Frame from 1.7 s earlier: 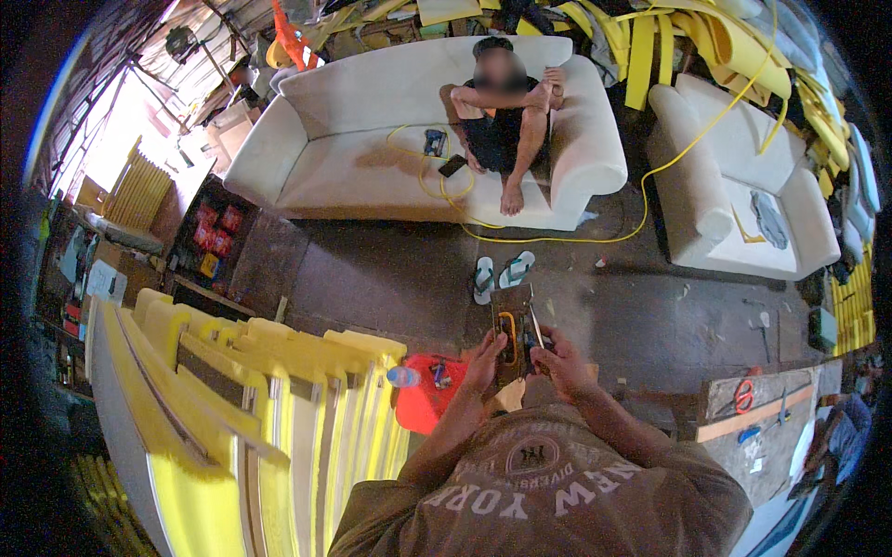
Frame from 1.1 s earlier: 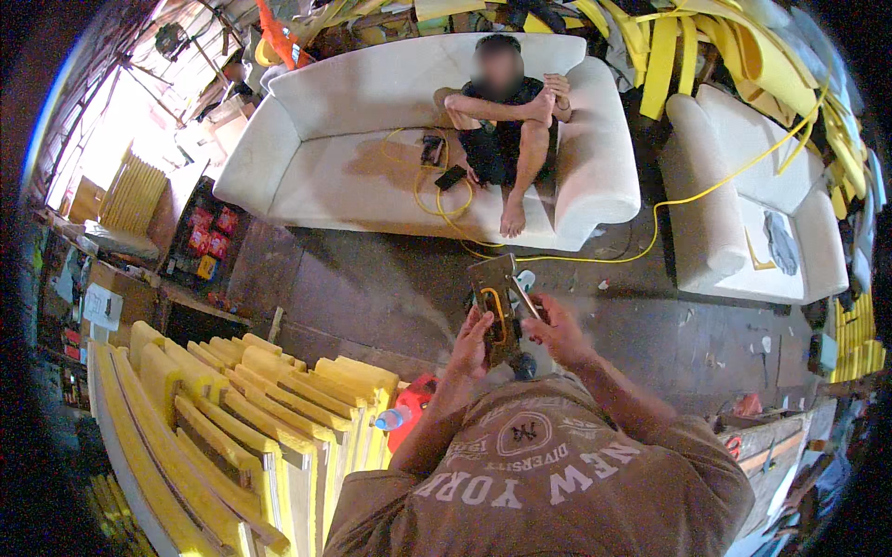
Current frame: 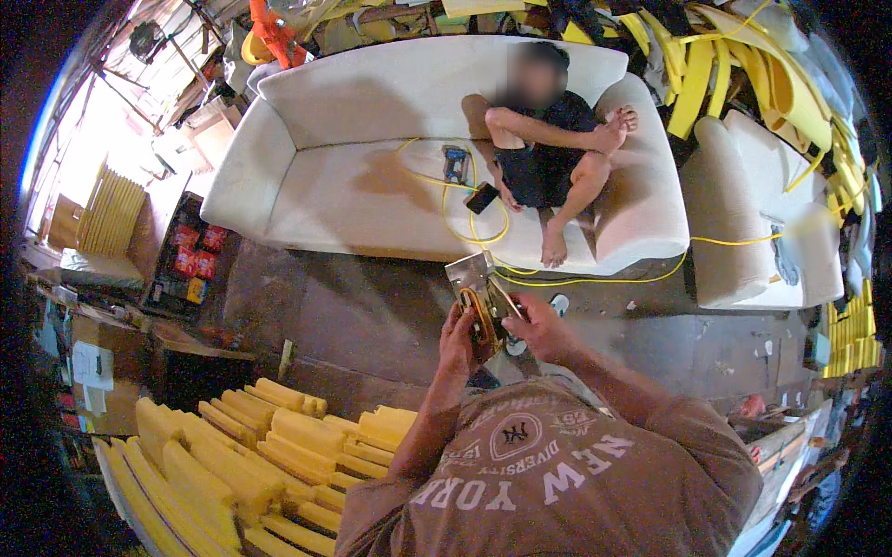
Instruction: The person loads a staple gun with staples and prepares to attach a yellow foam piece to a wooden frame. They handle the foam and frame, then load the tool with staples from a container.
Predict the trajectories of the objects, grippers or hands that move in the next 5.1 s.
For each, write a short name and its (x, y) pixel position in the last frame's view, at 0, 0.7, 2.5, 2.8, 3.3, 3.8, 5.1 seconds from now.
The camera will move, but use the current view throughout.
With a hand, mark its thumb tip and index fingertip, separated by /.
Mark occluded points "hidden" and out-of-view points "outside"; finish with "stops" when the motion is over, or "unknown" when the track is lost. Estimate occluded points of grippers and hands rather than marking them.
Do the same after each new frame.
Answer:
metal staple gun with yellow grip: (477, 302) (417, 256) (447, 237) (512, 311) (503, 332) (482, 303) (428, 252)
left hand: (469, 313)/(470, 299) (416, 272)/(415, 255) (395, 213)/(413, 208) (405, 266)/(419, 265) (439, 307)/(455, 303) (429, 277)/(445, 279) (416, 238)/(454, 225)
right hand: (509, 321)/(506, 304) (440, 266)/(437, 256) (440, 247)/(445, 237) (493, 326)/(490, 323) (496, 340)/(501, 337) (470, 312)/(472, 308) (424, 271)/(437, 264)

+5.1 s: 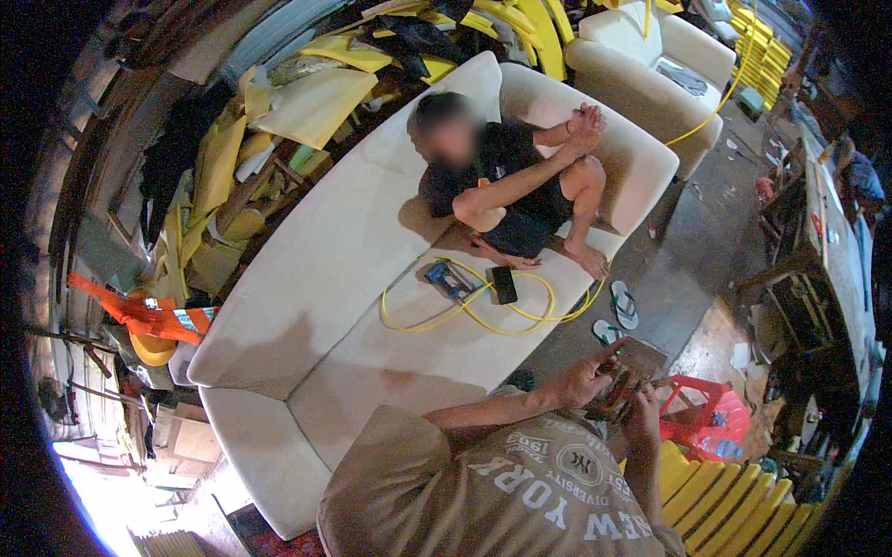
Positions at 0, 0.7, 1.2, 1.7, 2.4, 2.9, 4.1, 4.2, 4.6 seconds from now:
metal staple gun with yellow grip: (623, 379) (628, 382) (615, 374) (608, 369) (605, 356) (609, 357) (614, 359) (614, 360) (626, 377)
left hand: (608, 381)/(622, 339) (619, 381)/(626, 340) (611, 365)/(622, 355) (604, 357)/(614, 354) (598, 346)/(607, 340) (601, 348)/(611, 340) (604, 347)/(613, 350) (605, 348)/(615, 351) (596, 368)/(610, 366)
right hand: (632, 393)/(630, 377) (638, 393)/(635, 379) (622, 380)/(617, 377) (615, 380)/(613, 372) (620, 372)/(616, 370) (622, 364)/(617, 360) (617, 387)/(610, 373) (619, 387)/(610, 376) (637, 396)/(625, 379)

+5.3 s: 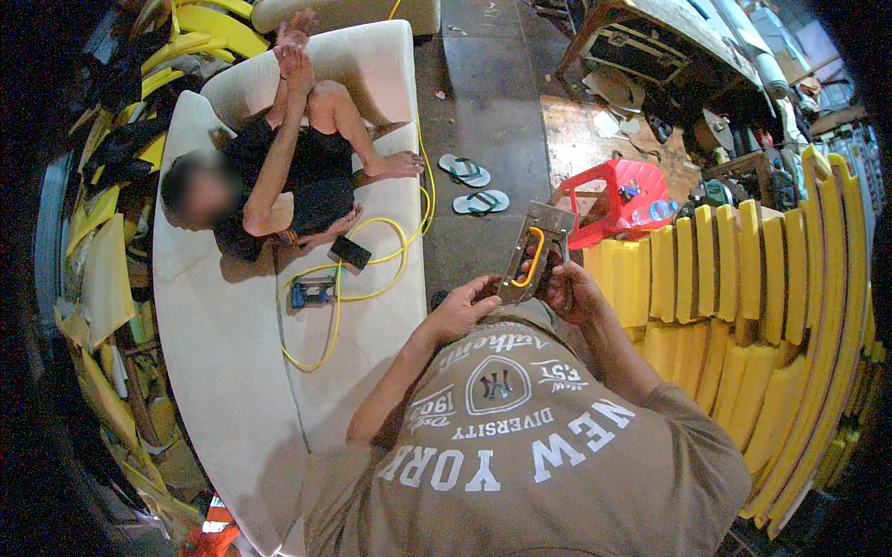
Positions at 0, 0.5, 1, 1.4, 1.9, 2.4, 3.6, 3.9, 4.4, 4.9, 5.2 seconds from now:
metal staple gun with yellow grip: (535, 253) (536, 253) (533, 252) (531, 248) (529, 244) (530, 245) (712, 206) (775, 238) (788, 258) (749, 230) (664, 211)
left hand: (497, 299)/(500, 281) (507, 307)/(508, 282) (502, 308)/(503, 283) (504, 303)/(507, 277) (504, 299)/(506, 273) (502, 295)/(506, 272) (456, 285)/(455, 270) (457, 284)/(455, 271) (490, 284)/(486, 269) (476, 290)/(473, 273) (476, 285)/(473, 269)
right hand: (558, 270)/(531, 255) (557, 270)/(533, 257) (547, 273)/(533, 265) (551, 262)/(535, 253) (545, 254)/(531, 246) (553, 253)/(530, 252) (727, 217)/(718, 202) (794, 256)/(788, 245) (802, 250)/(794, 242) (773, 235)/(761, 225) (684, 196)/(668, 192)

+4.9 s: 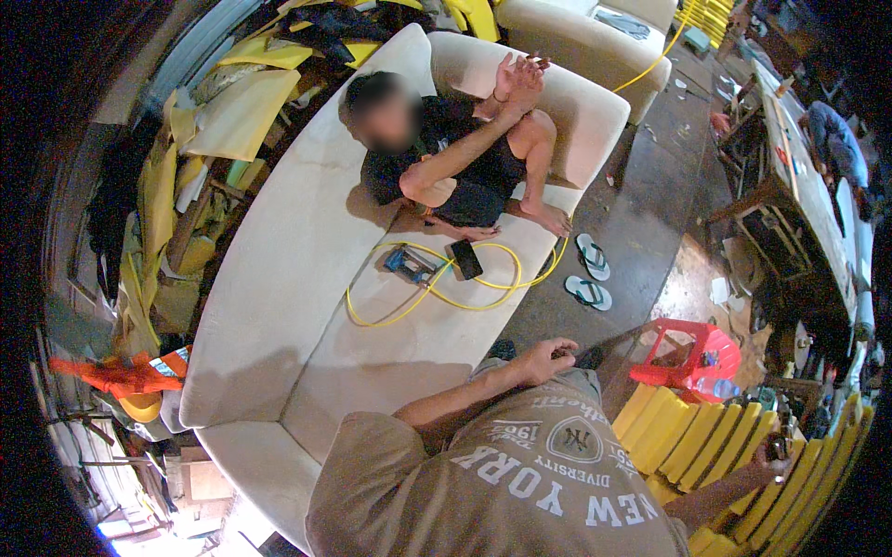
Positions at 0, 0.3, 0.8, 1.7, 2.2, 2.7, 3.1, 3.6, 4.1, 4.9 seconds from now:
metal staple gun with yellow grip: (778, 440) (733, 388) (651, 345) (628, 349) (629, 352) (623, 358) (623, 357) (619, 354) (612, 350) (617, 356)
left hand: (573, 363)/(575, 348) (576, 359)/(578, 346) (586, 355)/(594, 348) (586, 376)/(598, 361) (589, 378)/(600, 365) (590, 381)/(599, 364) (590, 379)/(597, 361) (587, 374)/(593, 358) (578, 370)/(584, 356) (592, 366)/(598, 352)
right hand: (792, 453)/(788, 440) (753, 385)/(744, 375) (666, 343)/(654, 335) (637, 355)/(623, 349) (638, 356)/(625, 352) (628, 361)/(625, 356) (626, 360)/(625, 358) (623, 358)/(620, 357) (616, 358)/(610, 355) (621, 363)/(612, 359)

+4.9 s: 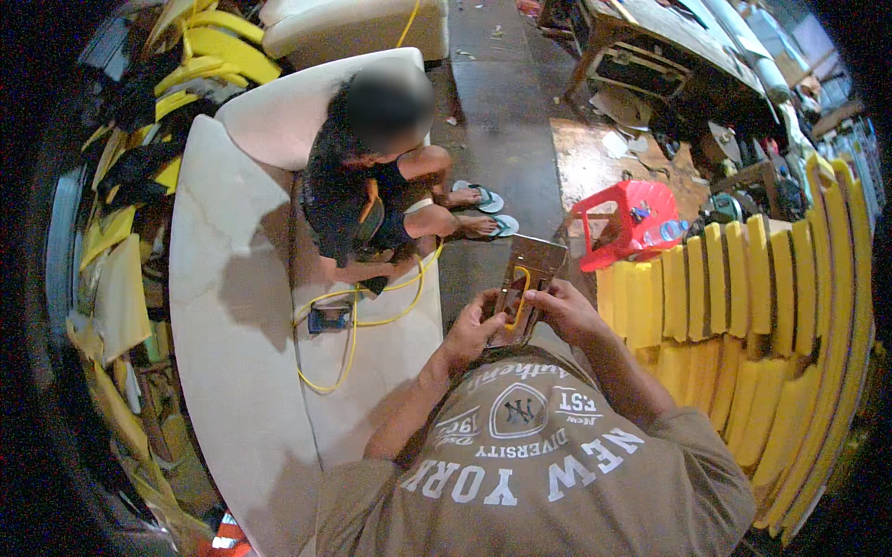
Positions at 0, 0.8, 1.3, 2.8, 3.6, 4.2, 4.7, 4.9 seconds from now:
metal staple gun with yellow grip: (524, 290) (552, 272) (562, 263) (556, 255) (533, 270) (527, 257) (537, 259) (537, 257)
left hand: (506, 315)/(506, 296) (539, 279)/(545, 278) (551, 265)/(563, 268) (547, 257)/(560, 261) (526, 272)/(539, 277) (521, 253)/(537, 257) stops
right hand: (529, 295)/(521, 295) (584, 282)/(577, 283) (594, 272)/(580, 268) (574, 293)/(577, 266) (584, 270)/(586, 260) (566, 290)/(575, 273) (550, 293)/(562, 264) (550, 292)/(562, 262)

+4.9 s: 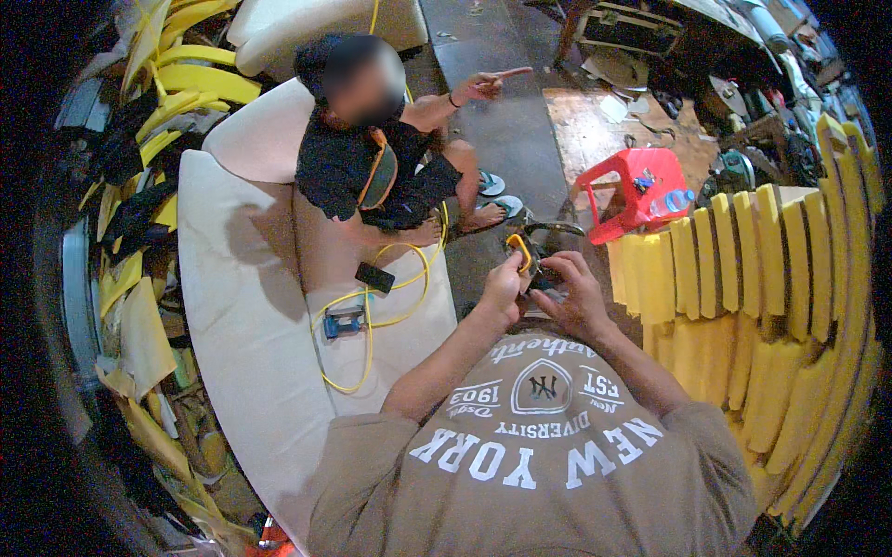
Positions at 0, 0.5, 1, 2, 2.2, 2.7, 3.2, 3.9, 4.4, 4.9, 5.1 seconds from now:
metal staple gun with yellow grip: (524, 256) (526, 255) (546, 247) (623, 178) (631, 161) (636, 135) (632, 73) (619, 23) (653, 13) (709, 20) (721, 31)
left hand: (517, 253)/(530, 257) (519, 251)/(533, 254) (541, 241)/(556, 247) (616, 178)/(624, 185) (629, 161)/(629, 169) (647, 140)/(641, 140) (644, 82)/(634, 77) (625, 31)/(621, 27) (659, 19)/(657, 18) (710, 24)/(712, 26) (714, 33)/(720, 34)
right hand: (537, 294)/(547, 263) (544, 292)/(554, 265) (558, 292)/(569, 274) (635, 215)/(645, 205) (646, 202)/(655, 194) (662, 178)/(661, 177) (662, 107)/(664, 109) (640, 53)/(640, 58) (667, 49)/(669, 55) (713, 41)/(709, 45) (743, 63)/(735, 58)

